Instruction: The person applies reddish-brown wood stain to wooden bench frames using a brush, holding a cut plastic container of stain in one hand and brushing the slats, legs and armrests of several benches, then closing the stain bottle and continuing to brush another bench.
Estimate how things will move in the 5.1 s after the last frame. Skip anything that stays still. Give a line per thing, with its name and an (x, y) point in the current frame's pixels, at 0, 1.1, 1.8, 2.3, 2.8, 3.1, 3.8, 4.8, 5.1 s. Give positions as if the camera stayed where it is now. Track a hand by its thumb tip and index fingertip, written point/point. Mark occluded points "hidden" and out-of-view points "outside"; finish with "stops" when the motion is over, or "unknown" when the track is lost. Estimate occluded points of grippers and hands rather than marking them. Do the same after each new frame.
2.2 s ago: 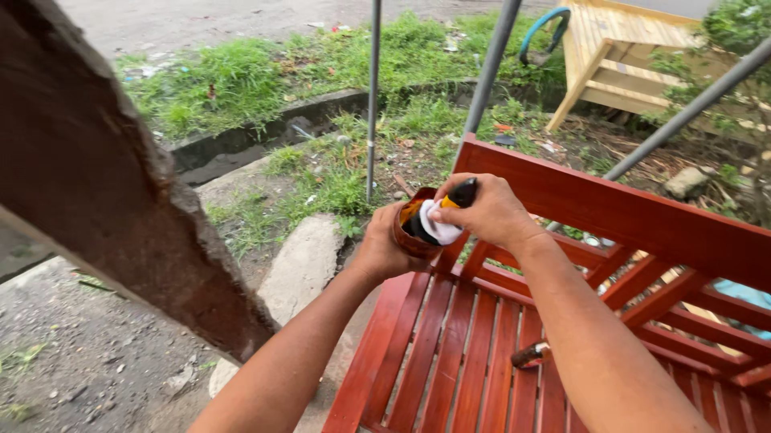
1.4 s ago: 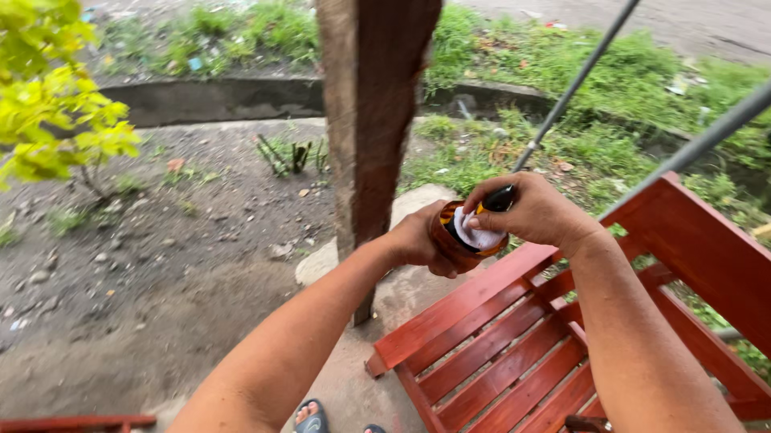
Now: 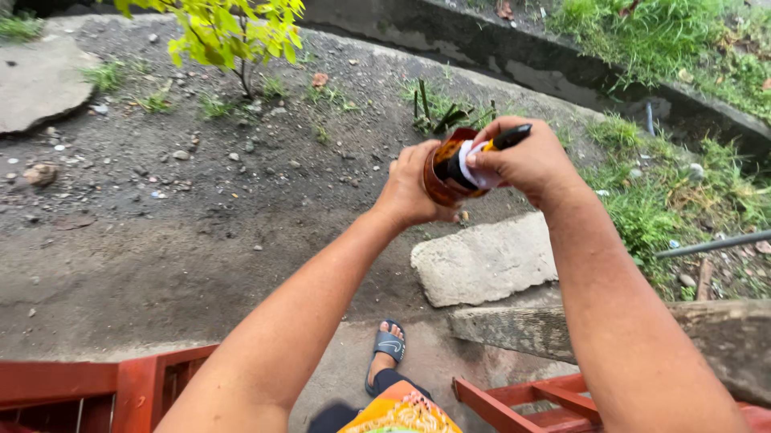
cut plastic stain container: (451, 170) (594, 143) outside outside outside outside outside outside outside
black and yellow paintbrush with white cloth wrap: (478, 155) (635, 120) outside outside outside outside outside outside outside
left hand: (457, 221)/(438, 143) (565, 176)/(592, 110) (726, 248)/outside outside outside outside outside outside outside
right hand: (470, 158)/(476, 146) (620, 123)/(630, 114) outside outside outside outside outside outside outside

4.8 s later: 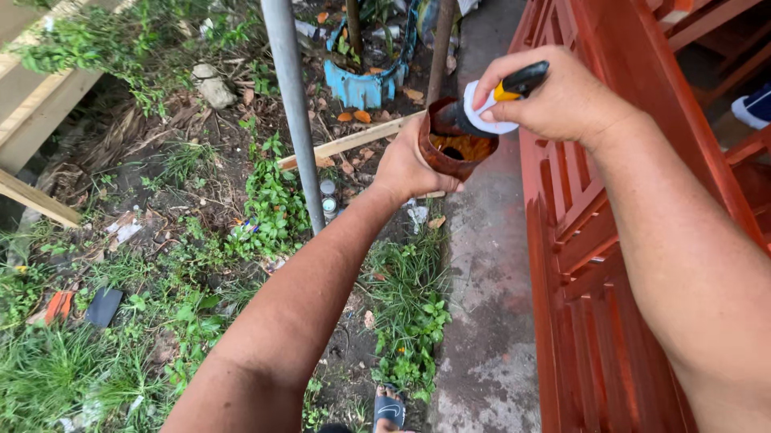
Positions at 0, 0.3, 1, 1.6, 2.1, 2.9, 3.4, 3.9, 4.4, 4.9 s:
cut plastic stain container: (457, 140) (460, 120) (476, 58) (503, 57) (508, 43) (506, 38) (511, 51) (515, 52) (515, 73) (516, 99)
black and yellow paintbrush with white cloth wrap: (490, 102) (491, 88) (500, 24) (521, 21) (523, 4) (521, 6) (523, 17) (526, 30) (518, 66) (520, 96)
left hand: (463, 192)/(442, 114) (462, 171)/(447, 96) (470, 103)/(467, 34) (496, 90)/(503, 38) (499, 75)/(508, 30) (494, 63)/(513, 28) (501, 74)/(518, 42) (505, 71)/(519, 47) (503, 89)/(519, 62) (500, 114)/(520, 87)
right hand: (487, 118)/(481, 104) (487, 106)/(480, 93) (490, 39)/(488, 25) (519, 31)/(517, 21) (520, 13)/(517, 4) (518, 12)/(519, 7) (520, 24)/(522, 18) (526, 41)/(525, 28) (510, 77)/(513, 62) (515, 106)/(515, 98)

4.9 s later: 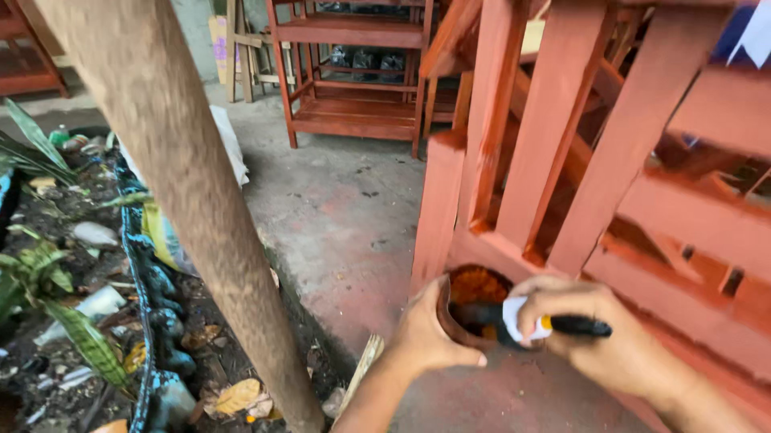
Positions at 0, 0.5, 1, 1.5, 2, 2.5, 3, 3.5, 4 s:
cut plastic stain container: (475, 307) (506, 325) (510, 333) (416, 282) (407, 278) (399, 276) (397, 275) (394, 301) (379, 300)
black and yellow paintbrush with white cloth wrap: (525, 320) (553, 340) (611, 321) (519, 226) (477, 180) (476, 170) (503, 180) (441, 280) (463, 230)
left hand: (482, 360)/(452, 277) (519, 376)/(507, 297) (513, 374)/(502, 304) (435, 314)/(406, 266) (427, 309)/(396, 268) (417, 311)/(379, 267) (415, 311)/(376, 263) (416, 335)/(369, 280) (399, 334)/(352, 280)
right hand: (530, 344)/(529, 335) (558, 362)/(544, 343) (602, 323)/(618, 311) (513, 232)/(527, 227) (471, 189)/(481, 186) (473, 190)/(480, 181) (495, 196)/(502, 189) (444, 291)/(442, 282) (463, 242)/(462, 235)

